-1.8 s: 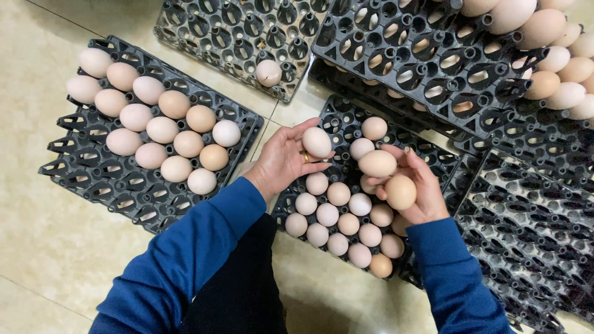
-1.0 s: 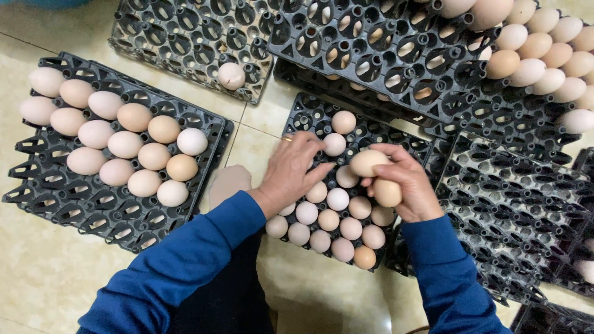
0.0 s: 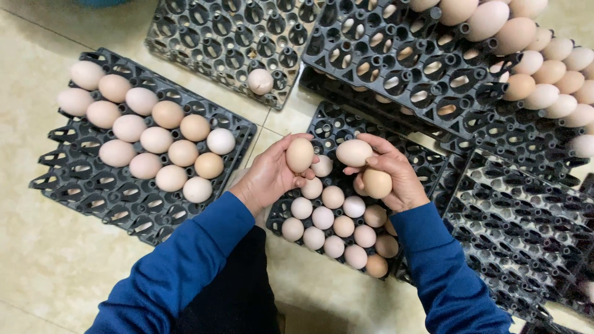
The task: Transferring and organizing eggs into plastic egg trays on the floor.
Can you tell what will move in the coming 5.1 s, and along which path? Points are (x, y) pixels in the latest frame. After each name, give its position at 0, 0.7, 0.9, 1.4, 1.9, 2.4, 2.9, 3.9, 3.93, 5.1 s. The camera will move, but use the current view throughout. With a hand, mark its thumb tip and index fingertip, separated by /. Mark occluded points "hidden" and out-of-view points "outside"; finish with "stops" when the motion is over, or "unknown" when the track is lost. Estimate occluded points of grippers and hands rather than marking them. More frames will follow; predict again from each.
tan egg: (299, 155) (44, 128) (36, 113) (57, 119) stops
brown egg: (377, 182) (250, 182) (263, 181) (293, 179) (324, 176) (381, 194) (355, 197) (353, 200) (353, 199) (389, 178)
pinkish tan egg: (354, 152) (203, 161) (97, 141) (35, 131) (35, 131) (35, 131) (35, 131) outside outside (271, 186)
left hand: (288, 134)/(310, 135) (67, 129)/(32, 113) (60, 118)/(21, 95) (83, 125)/(51, 99) (120, 146)/(113, 125) (36, 156)/(1, 133) (28, 124)/(7, 99) (3, 168)/(6, 150) outside/(4, 154) (262, 174)/(280, 158)
right hand: (371, 161)/(362, 136) (225, 169)/(222, 136) (126, 154)/(111, 121) (121, 115)/(125, 91) (350, 158)/(322, 152) (395, 189)/(388, 182) (368, 188)/(364, 185) (368, 190)/(348, 178) (368, 191)/(348, 179) (421, 161)/(397, 158)

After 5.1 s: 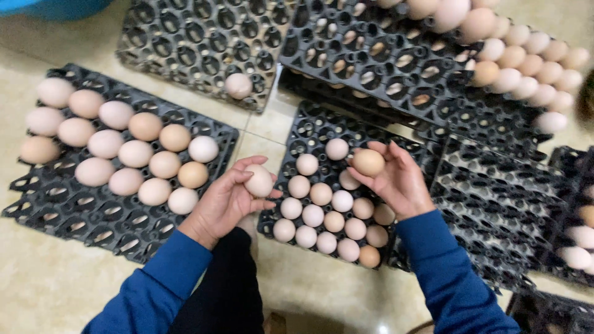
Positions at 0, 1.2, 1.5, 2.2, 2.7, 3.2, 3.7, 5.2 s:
brown egg: (368, 162) (376, 160) (374, 160) (369, 161) (366, 162) hidden hidden (74, 176)
pinkish tan egg: (258, 181) (314, 138) stops
pale pink egg: (337, 148) (355, 137) (346, 119) (321, 120) stops
pale pink egg: (349, 179) (349, 179) (349, 179) (355, 174) (351, 135) (342, 128) stops
cream egg: (299, 186) (299, 186) (299, 186) (299, 186) (299, 186) (297, 188) (284, 179) (52, 239)
peach egg: (320, 194) (320, 194) (320, 194) (320, 194) (320, 194) (320, 194) (329, 196) (55, 174)
left hand: (249, 173)/(264, 156) (311, 153)/(315, 130) (296, 149)/(294, 133) (297, 177)/(295, 164) (293, 194)/(300, 176) (289, 192)/(293, 179) (276, 188)/(286, 167) (34, 248)/(46, 222)
right hand: (395, 142)/(373, 143) (363, 146)/(359, 126) (343, 133)/(352, 108) (358, 188)/(353, 164) (350, 147)/(356, 123) (335, 188)/(329, 170) (336, 203)/(326, 183) (41, 149)/(35, 151)

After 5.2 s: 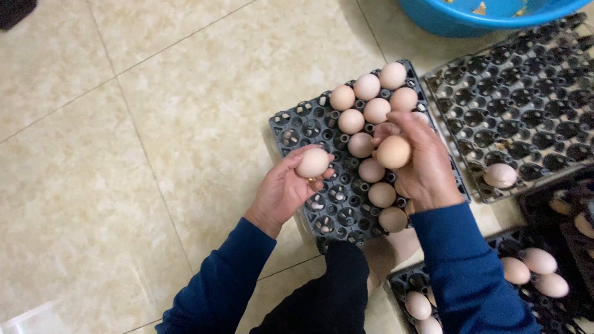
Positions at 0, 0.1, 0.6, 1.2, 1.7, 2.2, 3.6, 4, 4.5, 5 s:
brown egg: (394, 152) (392, 159) (409, 180) (461, 283) (517, 333) outside (556, 315) stops
cream egg: (313, 162) (313, 166) (319, 167) (429, 230) (490, 277) (506, 307) (520, 299) stops
white egg: (482, 330) (482, 330) (482, 330) (482, 330) (482, 330) (482, 330) (474, 310) (466, 301) (434, 246) (295, 108)
peach egg: outside outside outside outside outside outside outside outside outside (444, 328)
left hand: (299, 157)/(315, 145) (301, 158)/(314, 149) (306, 158)/(323, 143) (421, 219)/(433, 202) (499, 283)/(497, 259) (504, 324)/(528, 307) (521, 313)/(510, 326) (505, 291)/(505, 311) (455, 251)/(462, 236) (310, 126)/(300, 98)
right hand: (401, 120)/(389, 114) (430, 128)/(397, 131) (445, 179)/(417, 156) (534, 304)/(486, 273) outside/(549, 331) outside outside outside outside outside/(443, 307)

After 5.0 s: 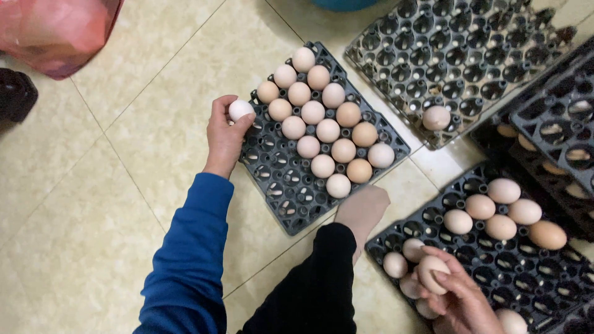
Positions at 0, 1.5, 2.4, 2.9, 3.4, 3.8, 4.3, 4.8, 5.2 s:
white egg: (241, 111) (265, 105) (283, 98) (499, 239) (510, 256) stops
peach egg: (433, 275) (292, 120) stops
pinkish beige egg: (510, 323) (510, 323) (510, 323) (510, 323) (510, 323) (510, 323) (527, 318) outside outside
pale cream egg: (415, 250) (415, 250) (415, 250) (415, 250) (415, 250) (415, 250) (439, 248) (487, 273) (478, 302)
left hand: (250, 120)/(236, 101) (270, 117)/(266, 90) (273, 99)/(275, 79) (501, 252)/(515, 220) (506, 259)/(523, 235) (418, 225)/(418, 214) (433, 255)/(438, 235) (465, 266)/(485, 242) (460, 267)/(489, 269)

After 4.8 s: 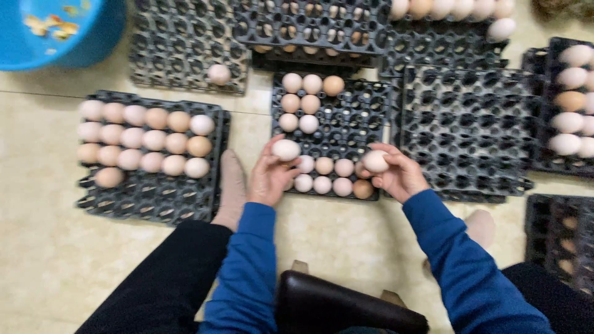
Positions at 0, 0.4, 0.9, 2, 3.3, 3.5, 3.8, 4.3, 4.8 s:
pinkish beige egg: (376, 161) (367, 183) (369, 190) (325, 131) (335, 137) stops
pale cream egg: (286, 149) (287, 166) (268, 191) (286, 151) (293, 154) stops
beige egg: (288, 183) (288, 183) (288, 183) hidden (274, 181) (262, 177) (231, 168) (120, 187) (89, 189)
pale pink egg: (304, 164) (304, 164) (304, 164) (304, 164) (336, 187) (339, 191) (337, 196) (338, 202) (331, 202)
left hand: (277, 158)/(280, 135) (269, 162)/(284, 146) (258, 181)/(267, 174) (289, 158)/(285, 141) (266, 189)/(269, 163) (245, 178)/(254, 157) (229, 165)/(224, 156) (132, 179)/(109, 181) (96, 187)/(78, 183)
right hand: (388, 157)/(373, 145) (394, 165)/(368, 165) (410, 171)/(371, 171) (326, 142)/(321, 122) (344, 187)/(328, 171) (348, 190)/(332, 174) (345, 194)/(329, 181) (344, 201)/(329, 187) (335, 201)/(321, 187)

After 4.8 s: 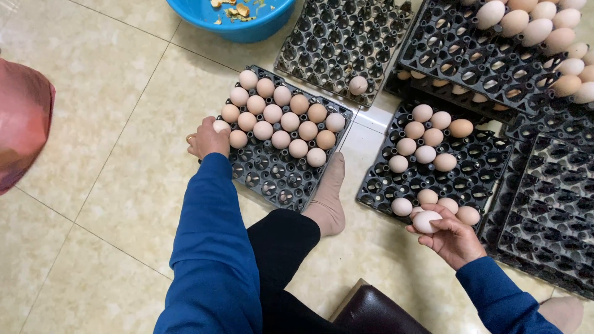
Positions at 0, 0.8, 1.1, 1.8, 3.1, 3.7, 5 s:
pale pink egg: (427, 222) (250, 151) (260, 141) stops
pale egg with a dark mark: (402, 207) (402, 207) (402, 207) (402, 207) (423, 185) (378, 74) (383, 51)
left hand: (225, 129)/(212, 120) (177, 128)/(172, 124) (188, 126)/(182, 123) (396, 194)/(409, 188) (414, 172)/(429, 173) (377, 63)/(374, 64) (393, 192)/(395, 185)
right hand: (437, 222)/(424, 204) (258, 155)/(244, 140) (350, 204)/(348, 188) (441, 273)/(441, 264) (446, 212)/(451, 196) (440, 232)/(434, 224) (478, 221)/(483, 199)

